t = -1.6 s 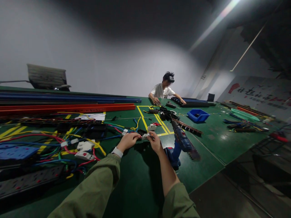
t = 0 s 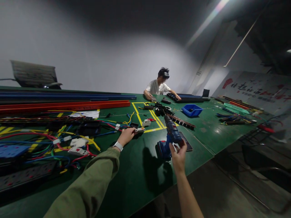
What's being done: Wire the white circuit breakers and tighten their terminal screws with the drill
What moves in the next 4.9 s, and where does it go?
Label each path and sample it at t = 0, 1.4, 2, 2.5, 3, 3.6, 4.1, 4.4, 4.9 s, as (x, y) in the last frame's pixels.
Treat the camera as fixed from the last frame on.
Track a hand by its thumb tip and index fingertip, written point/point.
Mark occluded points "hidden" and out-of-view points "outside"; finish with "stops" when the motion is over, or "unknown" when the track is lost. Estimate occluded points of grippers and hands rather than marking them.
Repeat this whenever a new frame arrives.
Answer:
blue cordless drill: (171, 139) (153, 150) stops
right hand: (172, 145)/(180, 139) (147, 150)/(147, 146) (147, 150)/(146, 146) (147, 151)/(146, 148) stops

